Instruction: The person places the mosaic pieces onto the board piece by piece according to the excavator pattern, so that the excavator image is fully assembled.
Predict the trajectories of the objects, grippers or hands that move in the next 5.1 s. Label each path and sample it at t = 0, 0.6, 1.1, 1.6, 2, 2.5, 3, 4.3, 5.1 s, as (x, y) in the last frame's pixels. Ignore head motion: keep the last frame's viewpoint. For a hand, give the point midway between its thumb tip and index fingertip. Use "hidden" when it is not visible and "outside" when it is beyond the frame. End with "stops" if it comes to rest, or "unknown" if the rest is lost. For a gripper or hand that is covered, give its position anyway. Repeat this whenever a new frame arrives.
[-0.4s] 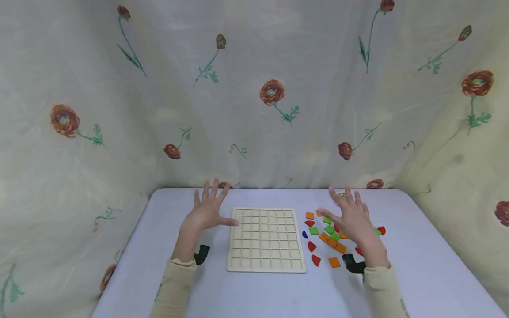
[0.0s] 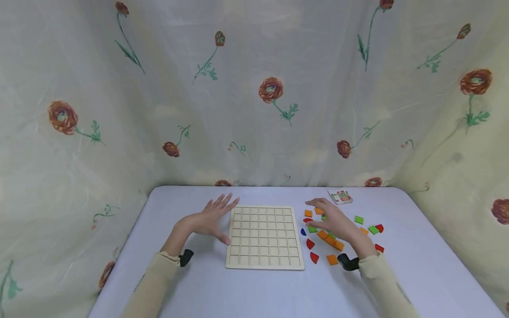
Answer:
blue mosaic piece: (303, 232) (303, 231) (303, 230) (305, 229) (305, 227) (304, 227) (297, 225) (292, 223) (291, 225)
left hand: (242, 216) (240, 233) (239, 234) unknown
right hand: (308, 211) (304, 228) (306, 226) (305, 226) (304, 225) (305, 225) (297, 221) (293, 220) (324, 219)

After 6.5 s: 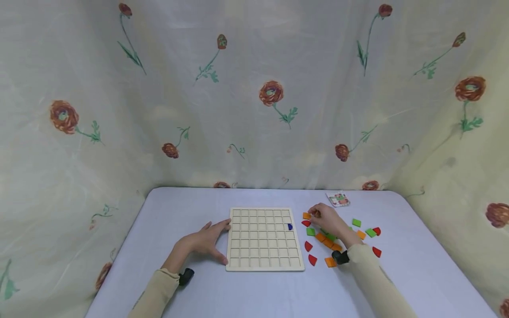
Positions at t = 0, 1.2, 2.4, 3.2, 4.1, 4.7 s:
orange square tile: (307, 216) (301, 218) (290, 234) stops
green square tile: (324, 220) (324, 220) (324, 220) hidden (324, 220) (307, 221)
right hand: (310, 213) (302, 215) (293, 230) (313, 217) (323, 217) (308, 218)

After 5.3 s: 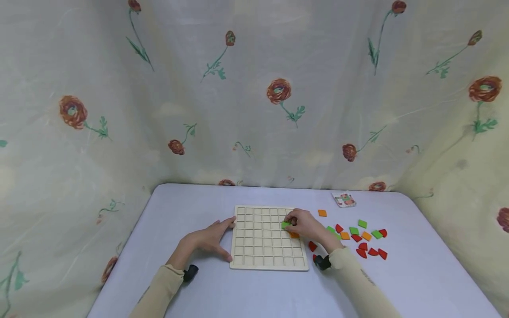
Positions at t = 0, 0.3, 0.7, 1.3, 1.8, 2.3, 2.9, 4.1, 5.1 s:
green square tile: (315, 232) (315, 232) (315, 232) (315, 232) (316, 232) (317, 231) (302, 229) (285, 234) (285, 233)
right hand: (287, 222) (287, 222) (288, 220) (314, 222) (317, 227) (319, 226) (303, 224) (288, 229) (304, 221)

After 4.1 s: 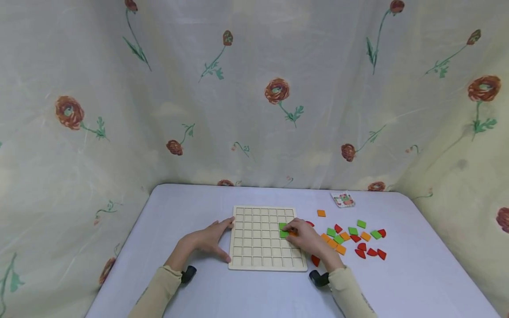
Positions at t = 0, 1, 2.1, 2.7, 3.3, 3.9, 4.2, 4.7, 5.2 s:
green square tile: (331, 232) hidden (331, 229) (299, 226) (276, 233) stops
right hand: (287, 229) (303, 221) (328, 224) (299, 222) (278, 228) (278, 228) (295, 223) (337, 233) (338, 236)

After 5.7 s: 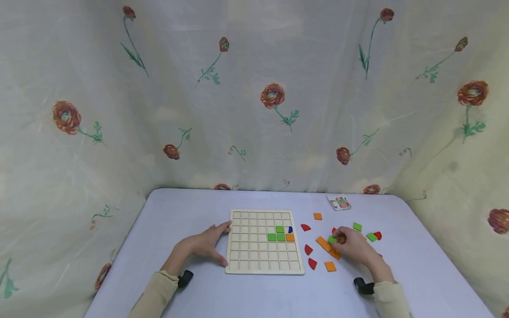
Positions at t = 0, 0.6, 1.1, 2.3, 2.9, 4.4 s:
green square tile: (332, 239) (283, 236) (262, 237) stops
green square tile: (349, 233) (349, 233) (349, 233) (349, 233) (349, 232) (289, 230)
right hand: (331, 236) (286, 232) (266, 232) (310, 222) (345, 225) (291, 225)

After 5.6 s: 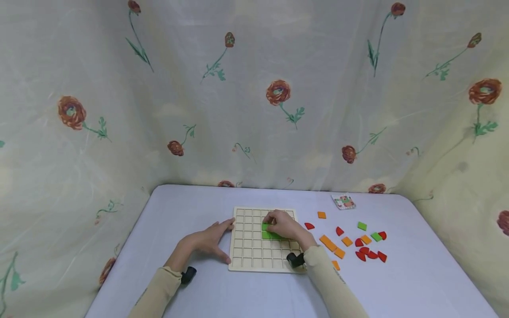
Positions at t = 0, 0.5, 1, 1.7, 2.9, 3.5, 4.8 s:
red quarter-circle tile: (309, 225) (309, 225) (308, 226) (299, 221) (274, 228) stops
right hand: (269, 222) (296, 213) (311, 221) (301, 218) (278, 222) (308, 216) (331, 224)

